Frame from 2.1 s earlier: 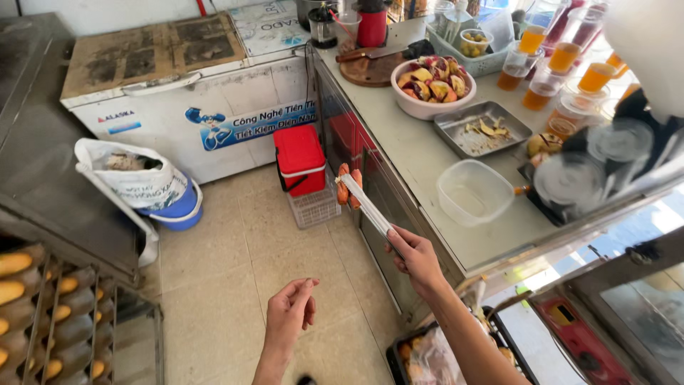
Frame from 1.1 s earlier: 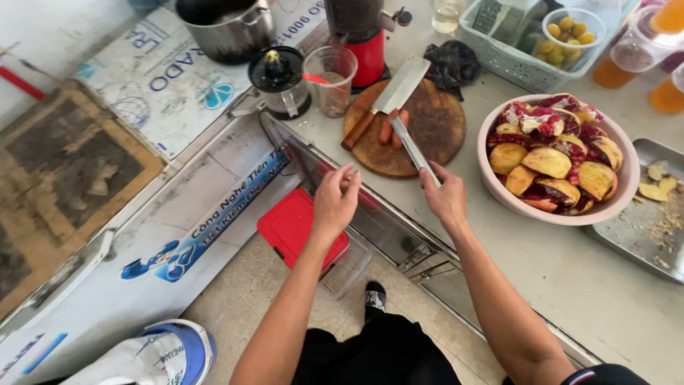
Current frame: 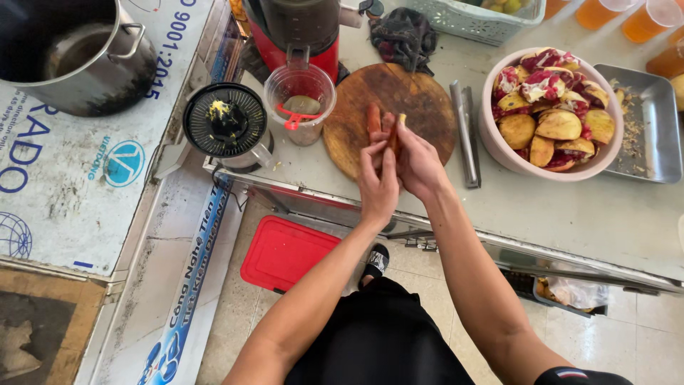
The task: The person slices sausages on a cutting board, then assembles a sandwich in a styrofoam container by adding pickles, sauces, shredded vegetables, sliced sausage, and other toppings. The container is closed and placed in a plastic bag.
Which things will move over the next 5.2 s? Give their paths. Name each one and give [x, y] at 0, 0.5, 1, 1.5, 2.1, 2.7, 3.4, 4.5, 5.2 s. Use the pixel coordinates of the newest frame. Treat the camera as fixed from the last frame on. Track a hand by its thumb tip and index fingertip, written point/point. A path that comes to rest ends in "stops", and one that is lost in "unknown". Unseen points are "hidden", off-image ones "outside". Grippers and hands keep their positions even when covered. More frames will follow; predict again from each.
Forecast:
sausages: [381, 125] [389, 139] [377, 148] [372, 145] [363, 147] [345, 149] [336, 161] [365, 158] [372, 143]
cleaver with wooden handle: [399, 130] [436, 128] [401, 156] [395, 150] [385, 152] [377, 167] [370, 183] [376, 168] [372, 151]
left hand: [387, 150]/[385, 143] [410, 162]/[397, 148] [390, 161]/[387, 147] [386, 161]/[383, 146] [376, 162]/[374, 147] [362, 164]/[357, 148] [355, 179]/[350, 164] [358, 167]/[352, 158] [360, 152]/[355, 141]
right hand: [405, 121]/[385, 125] [434, 184]/[444, 173] [419, 194]/[421, 177] [415, 194]/[414, 184] [405, 195]/[405, 185] [401, 211]/[402, 203] [395, 225]/[395, 217] [401, 205]/[400, 200] [396, 190]/[397, 183]

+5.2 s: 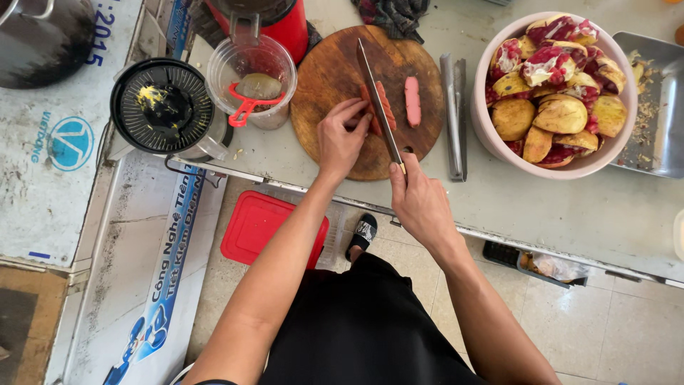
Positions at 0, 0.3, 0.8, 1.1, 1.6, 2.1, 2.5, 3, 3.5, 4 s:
sausages: [382, 106] [369, 102] [363, 104] [378, 116] [401, 129] [430, 123] [432, 107] stops
cleaver with wooden handle: [382, 115] [376, 128] [363, 119] [365, 116] [407, 130] [451, 141] [464, 129] [468, 121] [464, 126] [459, 109]
left hand: [367, 115]/[364, 100] [355, 110]/[352, 97] [348, 115]/[344, 99] [357, 122]/[354, 107] [378, 126]/[367, 113] [433, 154]/[432, 117] [433, 140]/[430, 109] [439, 124]/[445, 97] [440, 121]/[447, 94] [437, 129]/[440, 96]
right hand: [392, 165]/[397, 157] [389, 182]/[395, 170] [378, 173]/[384, 166] [374, 166]/[380, 156] [420, 187]/[428, 165] [453, 196]/[459, 176] [463, 180]/[466, 165] [467, 170]/[467, 162] [461, 173]/[464, 166] [458, 157]/[458, 155]

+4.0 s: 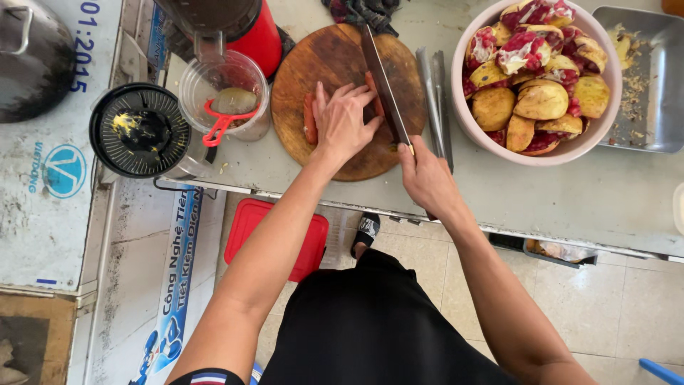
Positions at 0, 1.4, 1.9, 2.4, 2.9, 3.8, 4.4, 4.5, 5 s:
sausages: [363, 98] [376, 95] [375, 93] [384, 97] [386, 85] [391, 89] [396, 90] [395, 88] [397, 80]
cleaver with wooden handle: [388, 98] [379, 111] [382, 115] [387, 102] [389, 108] [382, 109] [379, 103] [377, 94] [384, 103]
left hand: [379, 121]/[373, 88] [369, 119]/[362, 88] [363, 116]/[361, 84] [367, 126]/[361, 85] [361, 109]/[349, 107] [369, 119]/[365, 92] [373, 118]/[371, 94] [374, 118]/[370, 93] [358, 108]/[351, 97]
right hand: [399, 145]/[403, 141] [389, 156]/[395, 149] [395, 165]/[402, 163] [397, 150]/[398, 146] [399, 155]/[403, 150] [398, 156]/[401, 146] [394, 151]/[401, 147] [392, 143]/[396, 138] [398, 150]/[402, 144]

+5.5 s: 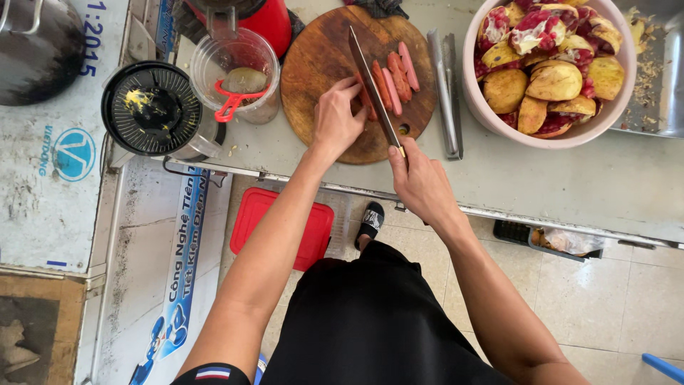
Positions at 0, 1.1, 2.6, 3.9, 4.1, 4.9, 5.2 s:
sausages: [390, 83] [383, 62] [362, 60] [511, 181] [595, 269] outside outside
cleaver with wooden handle: [377, 101] [376, 70] [400, 127] [464, 235] [517, 300] outside outside
left hand: [366, 105]/[363, 82] [357, 92]/[347, 72] [362, 74]/[353, 27] [491, 171]/[497, 144] [566, 253]/[574, 225] outside outside
right hand: [392, 148]/[396, 140] [400, 125]/[400, 113] [427, 159]/[412, 168] [488, 260]/[476, 284] [536, 334]/[516, 352] outside outside

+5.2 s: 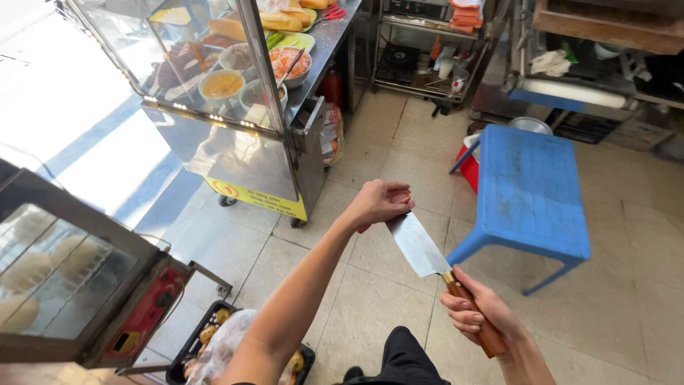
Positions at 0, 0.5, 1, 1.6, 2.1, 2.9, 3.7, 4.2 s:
sausages: [398, 197] [336, 45] outside [188, 46] [197, 39] stops
cleaver with wooden handle: [427, 253] [366, 63] outside [229, 16] outside outside outside outside
left hand: [411, 204]/[405, 187] [346, 49]/[339, 41] [247, 3]/outside [179, 44]/[164, 32] outside outside outside outside
right hand: [459, 268]/[458, 293] [384, 69]/[396, 83] [283, 4]/[295, 12] [236, 23]/[242, 26] outside outside outside outside

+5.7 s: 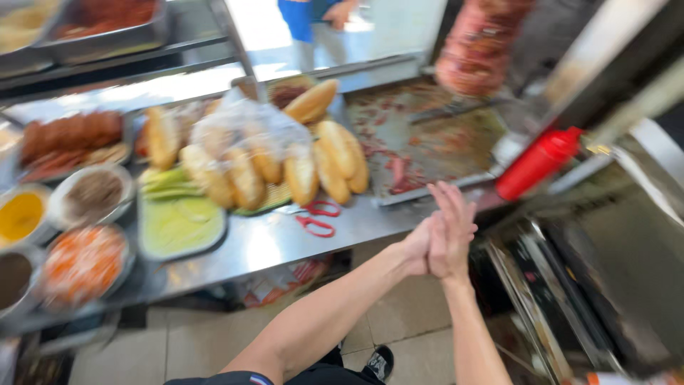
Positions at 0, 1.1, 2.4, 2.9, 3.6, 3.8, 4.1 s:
white plastic spoon: hidden hidden hidden [353, 159] [256, 206] [242, 187] hidden
clear plastic bag: [246, 130] [246, 130] [246, 130] [246, 130] [265, 135] [255, 130] [254, 140]
left hand: [450, 209]/[476, 214] [198, 207]/[236, 201] [554, 71]/[568, 70] [258, 176]/[234, 167] [204, 159]/[194, 150] [169, 148]/[161, 136] [147, 154]/[155, 153]
right hand: [436, 215]/[434, 187] [220, 218]/[207, 237] outside [382, 135]/[375, 138] [257, 176]/[257, 185] [241, 159]/[241, 167] [263, 123]/[260, 125]

